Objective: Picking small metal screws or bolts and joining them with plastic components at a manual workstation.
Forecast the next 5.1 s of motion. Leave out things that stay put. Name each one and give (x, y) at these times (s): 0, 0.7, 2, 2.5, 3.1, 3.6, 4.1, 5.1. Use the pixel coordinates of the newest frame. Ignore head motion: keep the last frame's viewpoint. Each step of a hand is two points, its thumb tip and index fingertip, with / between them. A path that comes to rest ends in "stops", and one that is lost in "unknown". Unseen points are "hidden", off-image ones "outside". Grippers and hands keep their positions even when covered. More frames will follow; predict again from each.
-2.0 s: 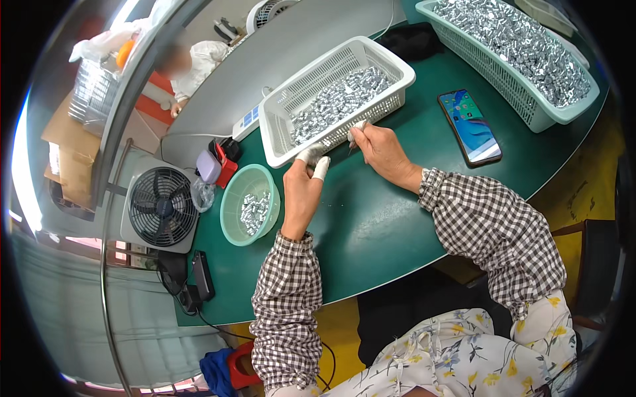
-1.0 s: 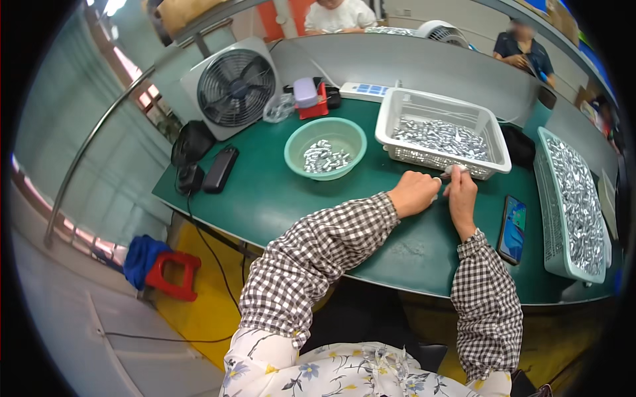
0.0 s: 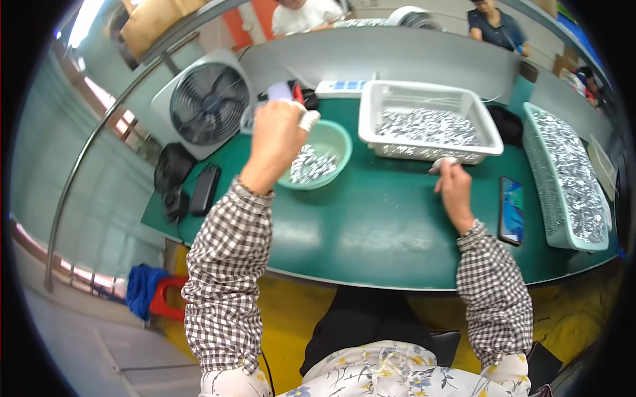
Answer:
thin metal hand tool: (437, 169) (434, 179) (434, 189) (424, 189) (433, 187) (437, 176) (435, 182) (439, 176)
small silver metal part: hidden (405, 161) (405, 173) (403, 172) (409, 174) (408, 173) (411, 175) (406, 172)
left hand: (316, 122)/(304, 121) (395, 158)/(403, 160) (398, 170)/(406, 172) (395, 166)/(403, 171) (403, 171)/(410, 176) (403, 170)/(409, 177) (405, 171)/(409, 177) (398, 169)/(406, 172)
right hand: (444, 163)/(436, 173) (427, 178)/(428, 172) (423, 184)/(422, 180) (416, 190)/(416, 179) (420, 186)/(423, 179) (425, 181)/(423, 177) (425, 181)/(425, 178) (434, 174)/(427, 175)

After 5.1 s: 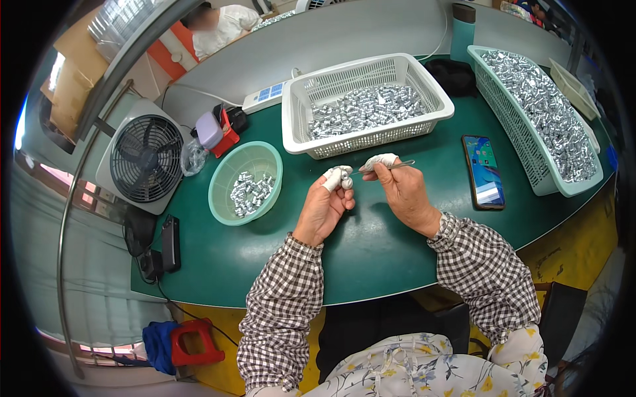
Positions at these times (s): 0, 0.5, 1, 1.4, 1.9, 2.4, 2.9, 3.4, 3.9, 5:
thin metal hand tool: (384, 168) (376, 184) (388, 159) (380, 163) (382, 165) (381, 169) (381, 179) (381, 178) (381, 177) (378, 188)
left hand: (336, 172)/(347, 172) (342, 174)/(352, 176) (334, 168)/(340, 166) (354, 186)/(351, 181) (339, 174)/(342, 171) (344, 177)/(341, 167) (349, 180)/(347, 170) (353, 182)/(351, 170) (355, 183)/(352, 172) (340, 171)/(345, 162)
right hand: (375, 168)/(369, 170) (363, 185)/(363, 179) (382, 158)/(375, 161) (381, 160)/(373, 163) (382, 162)/(375, 164) (379, 167)/(372, 167) (372, 176)/(366, 173) unknown

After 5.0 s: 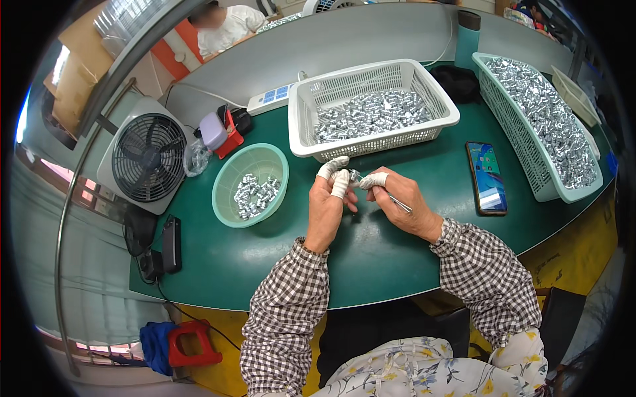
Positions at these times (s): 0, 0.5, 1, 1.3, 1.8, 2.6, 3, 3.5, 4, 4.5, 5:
thin metal hand tool: (384, 193) (373, 201) (363, 191) (360, 185) (357, 192) (355, 191) (357, 188) (357, 187) (360, 197) (362, 200) (367, 205)
left hand: (346, 175)/(351, 166) (343, 173)/(362, 177) (345, 175)/(361, 178) stops
right hand: (378, 190)/(367, 186) (368, 201)/(359, 196) (359, 211)/(364, 204) stops

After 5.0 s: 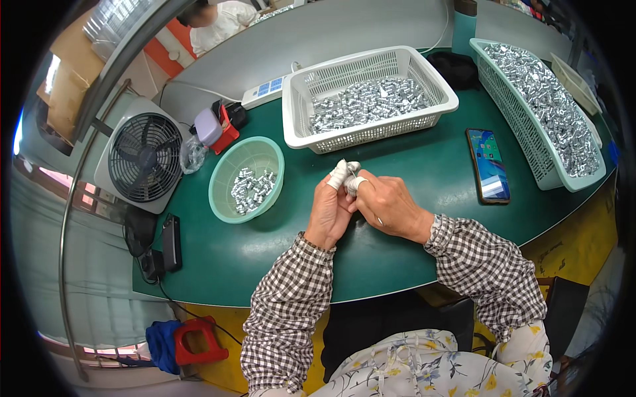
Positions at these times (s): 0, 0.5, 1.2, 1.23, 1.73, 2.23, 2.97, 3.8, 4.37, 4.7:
thin metal hand tool: (365, 196) (366, 188) (372, 190) (373, 190) (377, 169) (377, 165) (376, 165) (387, 139) (383, 144) (390, 146)
small silver metal part: (351, 169) (330, 158) (334, 163) (334, 163) (345, 170) (345, 166) (351, 172) hidden hidden hidden
left hand: (337, 164)/(354, 168) (318, 160)/(332, 156) (323, 163)/(336, 159) (323, 163)/(337, 159) (334, 167)/(345, 165) (335, 166)/(346, 162) (341, 169)/(350, 167) (364, 168)/(355, 162) (368, 165)/(360, 161) (354, 118)/(346, 112)
right hand: (354, 202)/(364, 198) (363, 188)/(358, 179) (364, 190)/(361, 182) (364, 192)/(360, 184) (366, 175)/(359, 169) (368, 171)/(361, 165) (369, 167)/(363, 164) (384, 142)/(384, 144) (383, 146)/(387, 149) (386, 147)/(384, 147)

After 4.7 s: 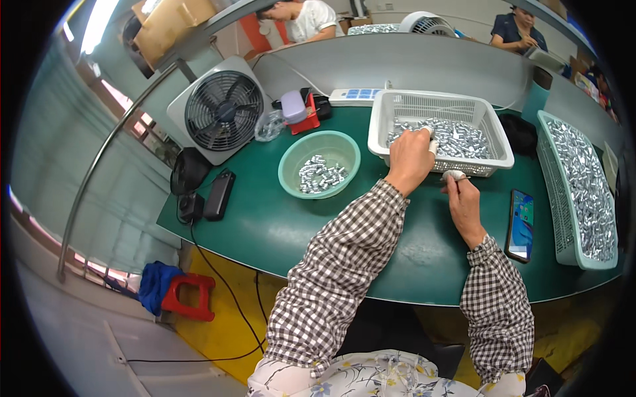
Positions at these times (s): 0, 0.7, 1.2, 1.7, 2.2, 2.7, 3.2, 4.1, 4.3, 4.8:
thin metal hand tool: (450, 180) (450, 184) (444, 186) (444, 193) (436, 217) (436, 216) (432, 217) (421, 221) (412, 223) (413, 213)
small silver metal part: hidden hidden hidden (400, 180) (402, 186) (404, 192) (406, 193) (409, 195) (409, 198) (409, 192)
left hand: (430, 146)/(424, 139) (337, 166)/(332, 160) (329, 150)/(328, 141) (393, 180)/(402, 174) (400, 189)/(405, 183) (405, 198)/(406, 189) (406, 202)/(405, 192) (402, 190)/(413, 200) stops
right hand: (447, 179)/(445, 179) (444, 184)/(443, 183) (439, 185)/(438, 183) (439, 191)/(437, 182) (430, 210)/(423, 203) (430, 209)/(425, 204) (426, 211)/(422, 206) (418, 215)/(424, 219) (414, 223)/(420, 228) (407, 205)/(415, 215)

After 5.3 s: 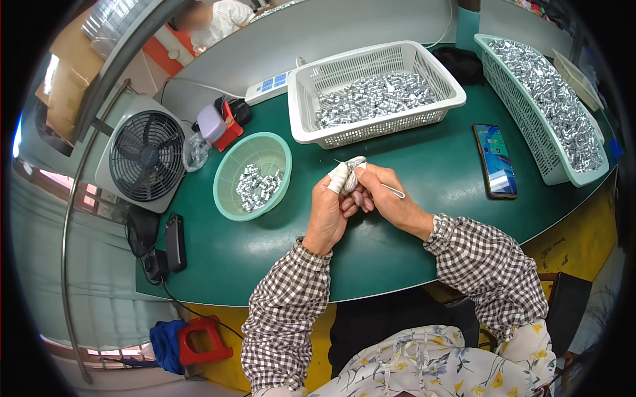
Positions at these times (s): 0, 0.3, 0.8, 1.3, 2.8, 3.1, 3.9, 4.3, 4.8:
thin metal hand tool: (372, 179) (359, 188) (378, 172) (353, 183) (357, 183) (353, 178) (366, 193) (366, 185) (372, 170)
right hand: (357, 177)/(357, 189) (354, 187)/(364, 191) (362, 165)/(356, 185) (357, 194)/(365, 198) (358, 202)/(368, 199) (358, 199)/(369, 197) (356, 188)/(365, 196) (356, 184)/(364, 194) (362, 165)/(360, 172)

